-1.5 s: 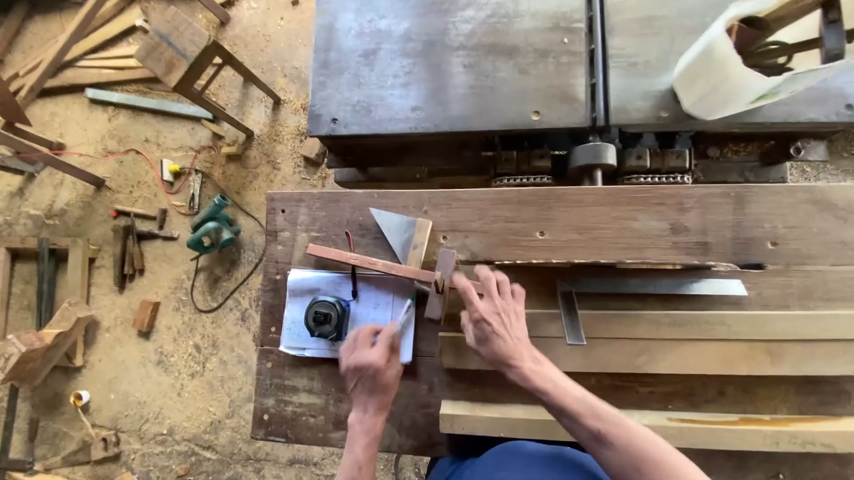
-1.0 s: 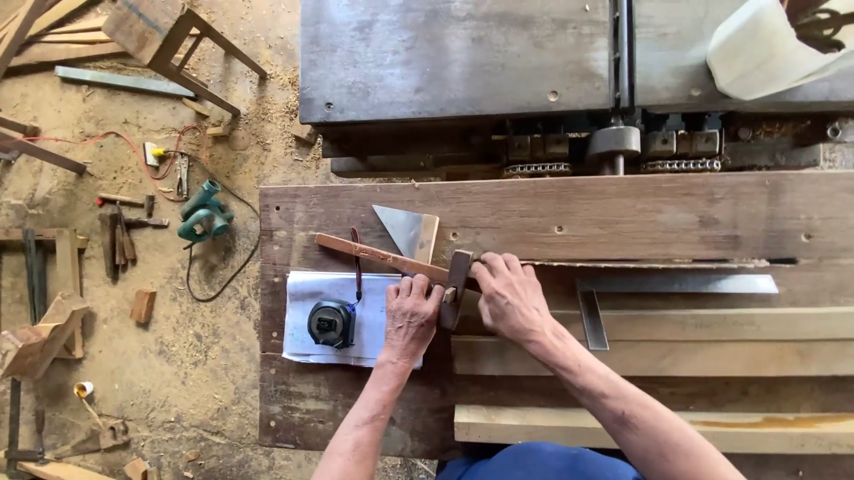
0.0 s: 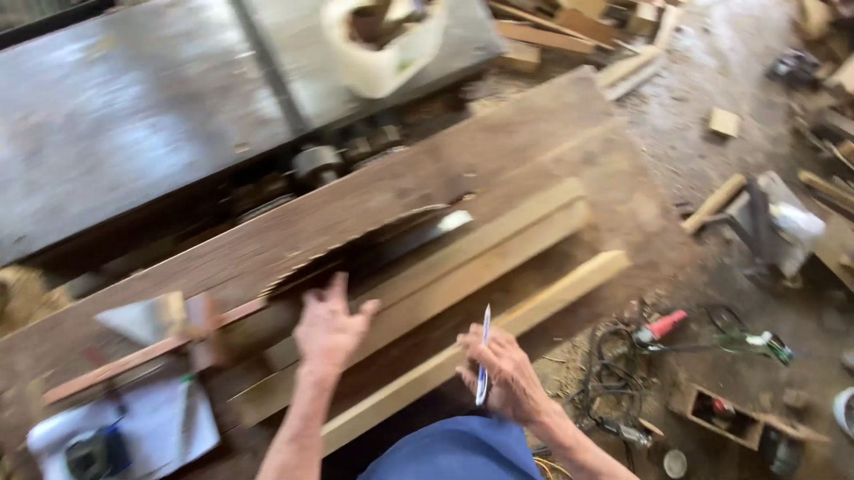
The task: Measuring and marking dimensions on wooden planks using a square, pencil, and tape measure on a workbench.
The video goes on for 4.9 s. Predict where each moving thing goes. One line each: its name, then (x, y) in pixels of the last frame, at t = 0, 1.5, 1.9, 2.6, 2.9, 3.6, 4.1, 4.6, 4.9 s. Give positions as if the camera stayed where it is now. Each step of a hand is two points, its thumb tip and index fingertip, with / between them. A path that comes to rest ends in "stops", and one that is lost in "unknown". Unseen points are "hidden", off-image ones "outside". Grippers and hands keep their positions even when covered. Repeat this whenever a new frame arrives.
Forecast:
blue and white pen: (483, 355) (560, 307) (544, 324) (542, 291) (510, 342) (361, 432) (417, 384) (367, 412) (326, 407)
metal try square: (407, 245) (364, 393) (331, 444) outside outside (378, 474) outside stops
wooden plank with brown stain: (460, 353) (490, 345) (463, 356) (488, 323) (506, 343) (460, 380) (434, 372) stops
left hand: (377, 302)/(339, 275) (330, 439)/(333, 425) outside outside outside outside (342, 452)/(332, 447) stops
right hand: (459, 370)/(458, 341) (549, 323)/(555, 308) (526, 337)/(536, 326) (543, 323)/(535, 304) (503, 383)/(514, 361) (372, 444)/(371, 441) (412, 417)/(416, 406) (351, 420)/(344, 437) (310, 429)/(304, 441)

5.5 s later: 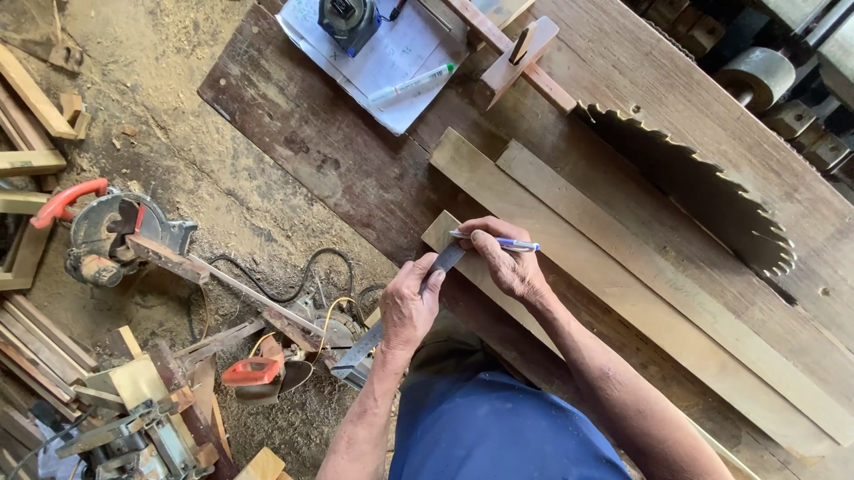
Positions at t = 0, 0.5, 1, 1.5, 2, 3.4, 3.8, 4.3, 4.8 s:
blue and white pen: (496, 241) (497, 241) (719, 457) outside outside outside outside outside outside
metal try square: (387, 320) (387, 319) (411, 252) (401, 232) (392, 213) hidden hidden hidden (450, 187)
wooden plank with brown stain: (580, 349) (580, 349) (631, 383) (598, 381) (601, 385) (605, 389) (611, 362) (637, 360) (625, 353)
long greenish wooden plank: (627, 291) (627, 291) (627, 291) (627, 291) (619, 291) (648, 334) (648, 334) (648, 334) (638, 332)
left hand: (441, 271)/(438, 255) (441, 271)/(438, 256) (444, 266)/(414, 213) (401, 262)/(394, 237) (441, 181)/(424, 165) (452, 282)/(417, 226) (463, 250)/(423, 212) (459, 246)/(452, 157) (450, 225)/(471, 156)
right hand: (470, 235)/(453, 229) (467, 233)/(452, 227) (662, 446)/(698, 430) (687, 477)/(721, 462) (836, 476)/outside outside outside outside outside

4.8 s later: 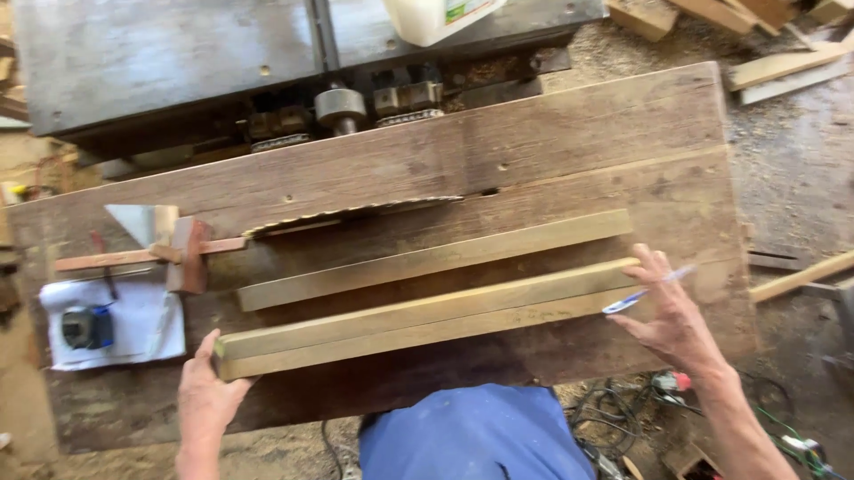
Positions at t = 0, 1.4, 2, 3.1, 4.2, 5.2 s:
blue and white pen: (643, 292) (525, 315) (649, 288) (654, 306) (679, 277) (671, 277)
metal try square: (218, 363) (274, 379) (195, 403) (219, 433) (218, 430) (194, 420)
wooden plank with brown stain: (427, 335) (421, 331) (457, 329) (439, 336) (440, 355) (440, 355)
long greenish wooden plank: (427, 311) (415, 311) (452, 306) (436, 307) (429, 307) (438, 309)
left hand: (246, 381)/(215, 331) (320, 372)/(302, 315) (232, 389)/(223, 339) (245, 383)/(221, 377) (229, 351)/(220, 353) (227, 351)/(225, 356)
right hand: (613, 322)/(623, 270) (519, 327)/(515, 317) (645, 302)/(639, 288) (611, 308)/(646, 315) (644, 268)/(674, 281) (647, 271)/(668, 291)

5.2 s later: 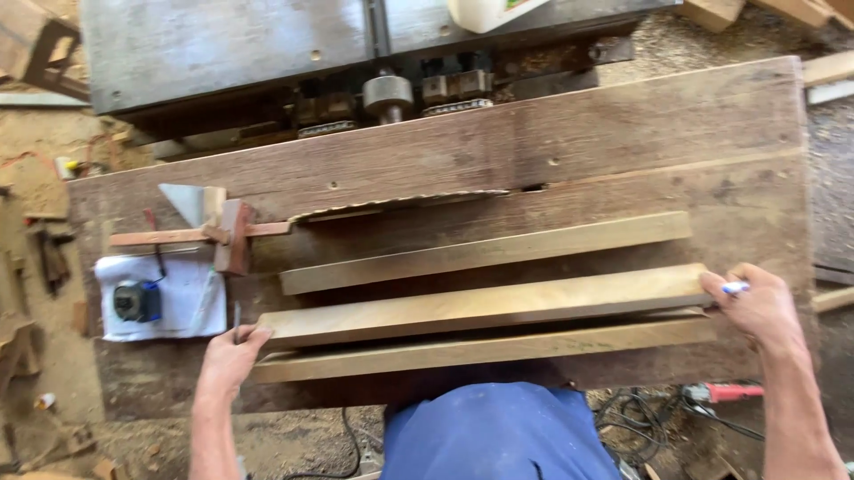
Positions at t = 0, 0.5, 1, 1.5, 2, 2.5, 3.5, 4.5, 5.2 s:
blue and white pen: (733, 287) (767, 292) (748, 345) (806, 357) (774, 248) (751, 251) (754, 336) (769, 299) (735, 305)
metal try square: (237, 393) (220, 360) (255, 419) (242, 419) (222, 373) (242, 395) (282, 442) (262, 407) (256, 387)
wooden plank with brown stain: (480, 349) (480, 349) (474, 355) (475, 352) (476, 292) (481, 294) (486, 303) (486, 303) (475, 300)
long greenish wooden plank: (483, 304) (483, 309) (483, 309) (483, 309) (483, 309) (483, 309) (500, 349) (481, 320) (473, 317)
left hand: (269, 330)/(267, 335) (243, 328)/(244, 350) (266, 367)/(257, 385) (229, 368)/(227, 348) (240, 296)/(239, 309) (257, 300)/(252, 328) (290, 373)/(289, 365) (271, 339)/(274, 348) (272, 335)/(257, 329)
right hand: (705, 279)/(728, 301) (732, 266)/(738, 291) (711, 327)/(729, 350) (756, 331)/(770, 350) (750, 250)/(754, 265) (733, 252)/(729, 275) (706, 331)/(718, 308) (721, 287)/(718, 289) (713, 293)/(726, 263)

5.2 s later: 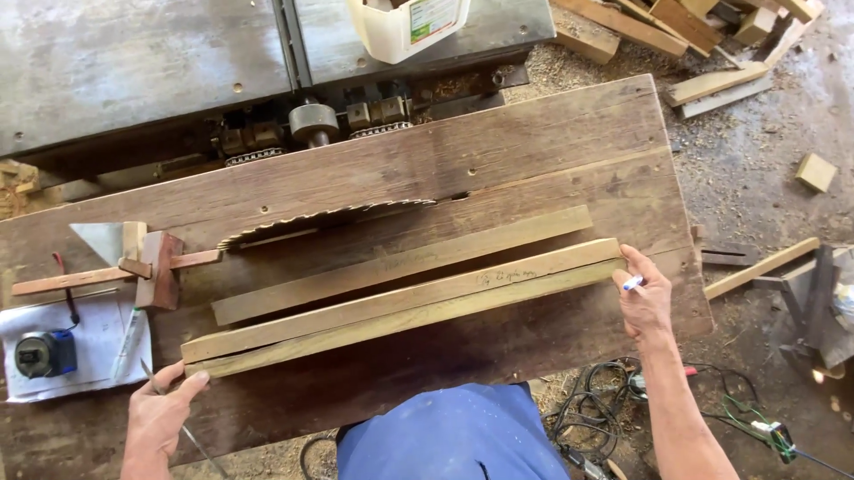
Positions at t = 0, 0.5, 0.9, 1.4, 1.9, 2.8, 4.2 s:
blue and white pen: (634, 283) (631, 283) (635, 283) (635, 269) (606, 291) (641, 317) (648, 316)
metal try square: (188, 432) (185, 431) (210, 475) outside (129, 456) (213, 422) outside
wooden plank with brown stain: (404, 299) (407, 295) (412, 293) (402, 294) (401, 328) (430, 359) (442, 364)
long greenish wooden plank: (407, 319) (409, 318) (417, 316) (416, 315) (410, 347) (431, 380) (448, 381)
left hand: (205, 373)/(188, 369) (211, 384)/(183, 364) (218, 384)/(186, 364) (213, 382)/(169, 343) (216, 408)/(211, 362) (223, 447)/(219, 390) (212, 453)/(209, 405)
right hand: (615, 275)/(623, 248) (609, 277)/(618, 249) (609, 279)/(619, 249) (606, 276)/(618, 233) (599, 307)/(581, 273) (651, 331)/(620, 292) (641, 281)/(627, 293)

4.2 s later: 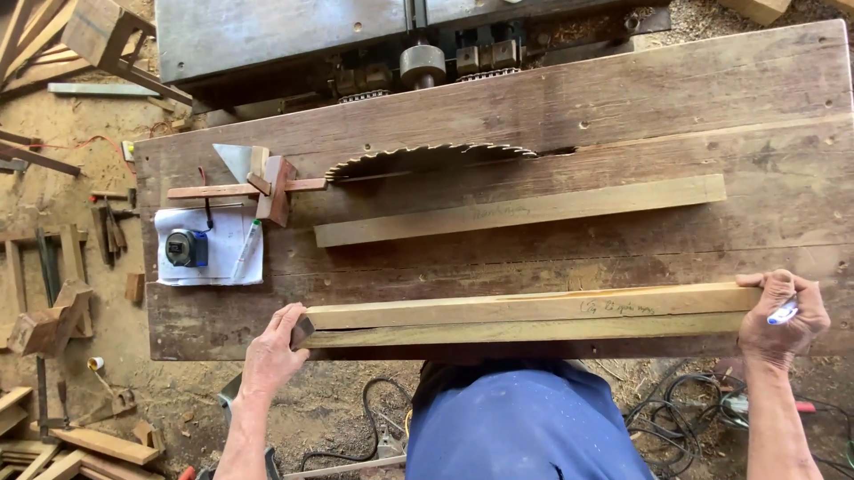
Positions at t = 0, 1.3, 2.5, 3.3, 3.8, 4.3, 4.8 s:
blue and white pen: (783, 312) (789, 299) (795, 307) (776, 321) (774, 306) (766, 308) (763, 290)
metal try square: (260, 365) (293, 335) (288, 346) (287, 352) (289, 336) (287, 343) (300, 348)
wooden plank with brown stain: (527, 305) (505, 303) (509, 300) (507, 300) (502, 292) (499, 294) (496, 271)
long greenish wooden plank: (527, 329) (504, 327) (508, 325) (508, 323) (504, 316) (501, 318) (495, 295)
left hand: (301, 352)/(303, 311) (305, 356)/(303, 303) (319, 354)/(289, 294) (310, 328)/(294, 309) (311, 324)/(292, 322) (312, 324)/(315, 334) (310, 302)/(301, 310)
right hand: (784, 270)/(759, 282) (787, 260)/(768, 271) (788, 274)/(785, 269) (752, 291)/(756, 284) (753, 277)/(754, 270) (749, 275)/(750, 275) (751, 256)/(749, 257)

